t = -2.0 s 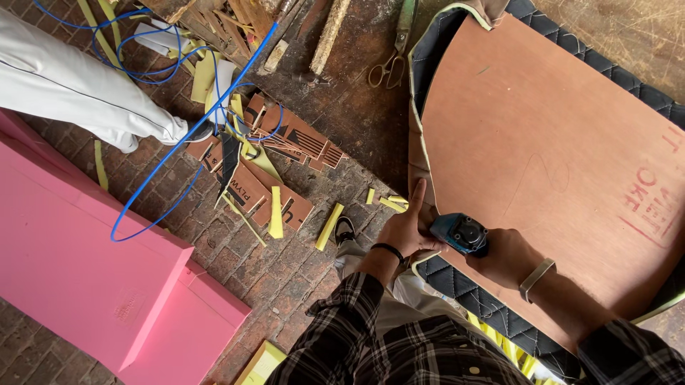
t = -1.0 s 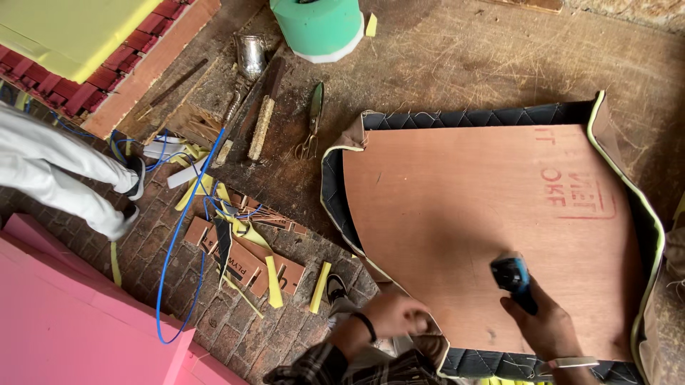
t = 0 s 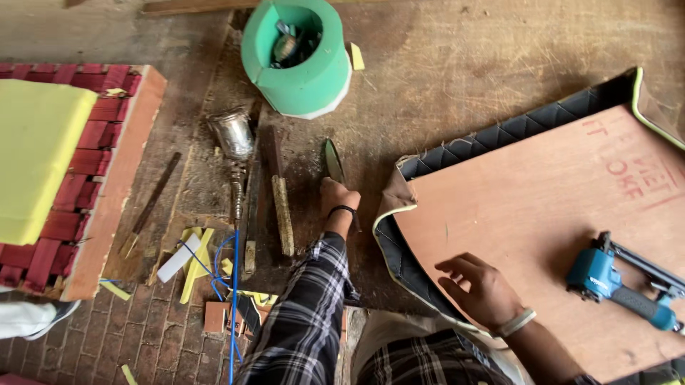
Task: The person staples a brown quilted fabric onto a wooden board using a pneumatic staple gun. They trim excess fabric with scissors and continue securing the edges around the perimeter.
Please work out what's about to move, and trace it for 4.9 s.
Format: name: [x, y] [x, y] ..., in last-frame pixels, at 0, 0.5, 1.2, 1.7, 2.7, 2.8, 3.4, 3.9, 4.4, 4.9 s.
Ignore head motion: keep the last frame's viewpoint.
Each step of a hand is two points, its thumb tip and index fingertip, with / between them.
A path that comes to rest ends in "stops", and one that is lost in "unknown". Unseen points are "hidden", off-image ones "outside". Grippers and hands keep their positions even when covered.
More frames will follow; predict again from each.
large brass-handled scissors: [335, 171] [390, 198] [468, 227] [448, 205] [397, 244] [389, 232] [381, 203] [388, 218] [416, 229] [436, 231]
plywood board with brown quilted cover: [551, 235] [551, 235] [538, 221] [527, 214] [517, 208] [516, 206] [522, 202] [534, 198] [551, 200] [547, 204]
small fabric offcut: hidden hidden hidden hidden hidden hidden hidden [361, 144] [419, 133] [419, 133]
left hand: [347, 185]/[326, 175] [404, 197]/[407, 201] [392, 202]/[389, 190] [390, 196]/[387, 196] [377, 182]/[368, 189] [377, 181]/[369, 190] [377, 178]/[372, 188] [362, 155]/[350, 149] [414, 185]/[416, 182] [423, 167]/[422, 165]
right hand: [441, 278]/[436, 266] [417, 252]/[400, 245] [512, 244]/[516, 274] [473, 226]/[490, 244] [429, 281]/[410, 309] [414, 270]/[390, 298] [367, 247]/[368, 266] [364, 259]/[367, 277] [398, 257]/[418, 267] [435, 259]/[450, 270]

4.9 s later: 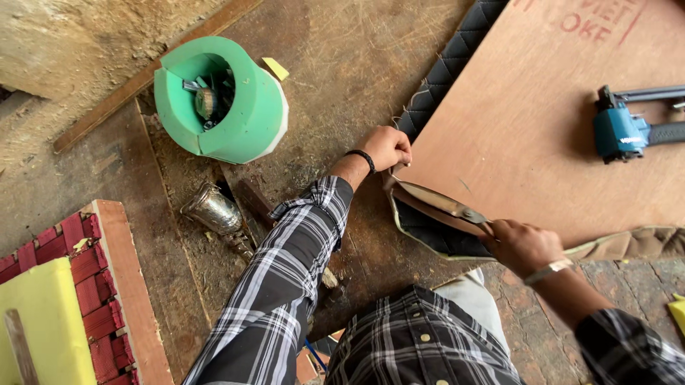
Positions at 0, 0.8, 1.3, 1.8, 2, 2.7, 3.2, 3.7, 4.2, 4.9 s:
blue pneumatic staple gun: [634, 126] [634, 126] [634, 126] [634, 126] [634, 126] [634, 126] [634, 126] [668, 150] [603, 166] [603, 166]
large brass-handled scissors: [464, 214] [470, 174] [439, 221] [417, 204] [421, 203] [368, 109] [365, 118] [365, 118] [365, 118] [398, 117]
plywood board with brown quilted cover: [546, 123] [545, 124] [550, 133] [551, 125] [555, 123] [549, 125] [568, 138] [571, 159] [560, 178] [580, 147]
small fabric offcut: hidden hidden hidden [382, 187] [375, 180] [297, 159] [297, 159] [297, 159] [297, 159] hidden
left hand: [412, 159]/[409, 157] [403, 171]/[399, 169] [382, 188]/[389, 186] [379, 187]/[381, 183] [375, 183]/[376, 179] [400, 193]/[396, 201] [418, 185]/[412, 185] [414, 220]/[388, 236] [411, 280]/[387, 273] [377, 142]/[383, 150]
right hand: [477, 235]/[496, 234] [504, 184]/[514, 175] [475, 231]/[477, 262] [433, 223]/[443, 240] [432, 228]/[448, 241] [380, 136]/[395, 133] [580, 196]/[616, 136] [576, 179]/[623, 131] [481, 160]/[485, 145] [403, 118]/[417, 139]

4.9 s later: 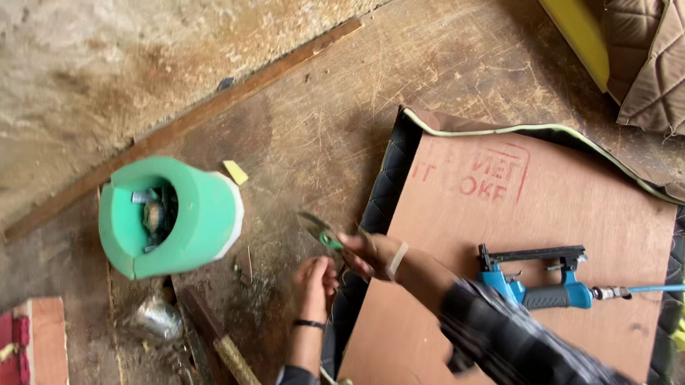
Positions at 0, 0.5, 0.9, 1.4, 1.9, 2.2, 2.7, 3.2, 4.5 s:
large brass-handled scissors: [334, 242] [439, 193] [435, 164] [435, 158] [443, 155] [523, 154] [458, 121] [503, 154] outside
plywood board with brown quilted cover: [503, 267] [532, 239] [527, 231] [528, 231] [523, 236] [518, 241] [509, 234] [532, 239] [543, 255]
small fabric offcut: hidden hidden hidden hidden hidden hidden [422, 91] [413, 106] hidden
left hand: [322, 260]/[330, 266] [419, 117]/[408, 134] [412, 121]/[405, 136] [411, 116]/[409, 130] [409, 115]/[409, 120] [421, 117]/[421, 100] [426, 91]/[423, 89] [411, 114]/[407, 108] [617, 382]/[613, 328]
right hand: [342, 240]/[356, 259] [455, 208]/[431, 235] [434, 178]/[431, 203] [427, 178]/[428, 199] [438, 176]/[442, 200] [511, 195]/[540, 181] [463, 150]/[483, 146] [510, 186]/[530, 190] outside

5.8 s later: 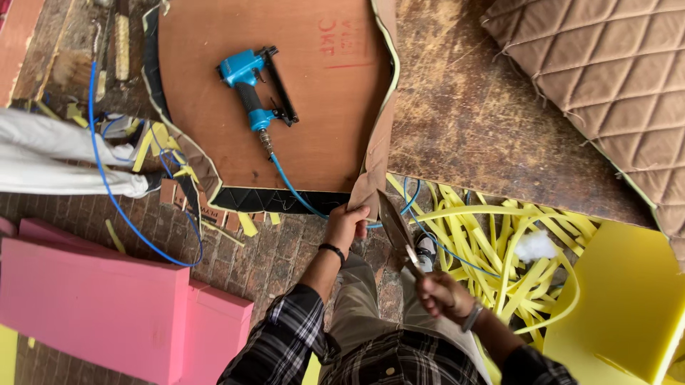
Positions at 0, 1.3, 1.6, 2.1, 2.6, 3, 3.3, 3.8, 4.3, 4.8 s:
blue pneumatic staple gun: [255, 88] [255, 88] [255, 88] [263, 71] [308, 100] [410, 22] [406, 39] [386, 81] stops
large brass-handled scissors: [409, 255] [480, 85] [458, 103] stops
plywood board with brown quilted cover: [273, 91] [293, 75] [293, 75] [272, 77] [289, 89] [279, 50] outside outside outside outside
left hand: [367, 206]/[367, 215] [238, 185]/[242, 184] [210, 136]/[213, 137] [197, 41]/[170, 28] [276, 7]/outside outside outside outside outside outside
right hand: [424, 281]/[427, 298] [466, 112]/[478, 123] [359, 103]/[362, 92] [265, 111]/[274, 78] [308, 126]/[322, 97] [395, 60]/[423, 35] [391, 71]/[408, 47] outside outside outside

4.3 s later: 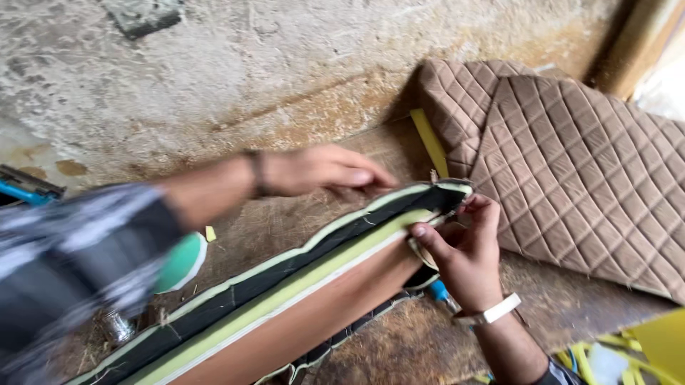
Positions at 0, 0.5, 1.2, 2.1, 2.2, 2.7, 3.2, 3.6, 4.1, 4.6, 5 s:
blue pneumatic staple gun: [440, 291] [440, 291] hidden [447, 262] [447, 261] [485, 228] [458, 202] [450, 203] [426, 300] [426, 308] [382, 356]
plywood board with brown quilted cover: [310, 299] [341, 290] [311, 287] [262, 288] [255, 290] [249, 285] [251, 293] [250, 293] [273, 266] [285, 244] [252, 266]
left hand: [375, 178]/[399, 184] [446, 195]/[453, 216] [428, 190]/[429, 174] [406, 169]/[385, 140] [408, 174]/[387, 142] [413, 174]/[390, 142] [397, 156]/[395, 147] [394, 164]/[392, 141] [253, 220]/[221, 199] [251, 216]/[223, 206] outside/[119, 366]
right hand: [423, 224]/[454, 201] [457, 230]/[478, 213] [418, 194]/[412, 208] [444, 289]/[450, 266] [439, 281]/[441, 258] [462, 253]/[471, 250] [449, 235]/[448, 219] [443, 237]/[436, 212] [438, 326]/[430, 289] [431, 338]/[420, 300] outside/[201, 365]

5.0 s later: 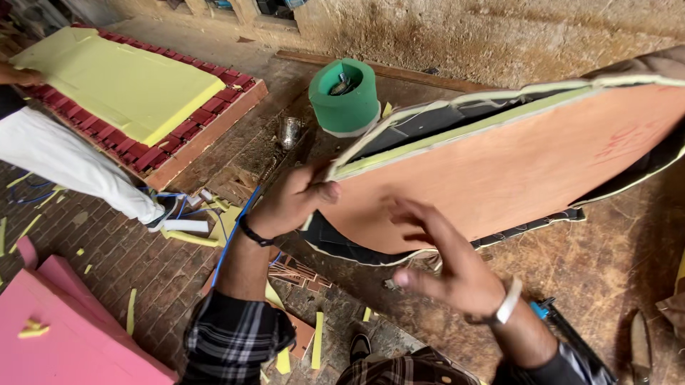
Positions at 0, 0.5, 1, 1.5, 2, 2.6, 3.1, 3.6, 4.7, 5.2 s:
blue pneumatic staple gun: [552, 321] [552, 321] [552, 321] [544, 343] [528, 316] [365, 206] [341, 212] [556, 221] outside outside
plywood board with brown quilted cover: [492, 166] [446, 156] [448, 151] [448, 167] [462, 161] [464, 159] [436, 162] [450, 178] [496, 177] [501, 173]
left hand: [338, 194]/[345, 163] [327, 172]/[343, 140] [331, 158]/[340, 141] [338, 165]/[343, 137] [340, 168]/[338, 131] [352, 178]/[353, 138] [345, 183]/[350, 139] [432, 122]/[453, 104] [603, 116]/[631, 52] [588, 115]/[642, 45]
right hand: [403, 278]/[406, 209] [351, 160]/[346, 187] [338, 167]/[337, 189] [513, 325]/[553, 313] [513, 333]/[543, 307] [380, 231]/[396, 201] [359, 244]/[374, 213] [522, 240]/[537, 238] [683, 177]/outside outside

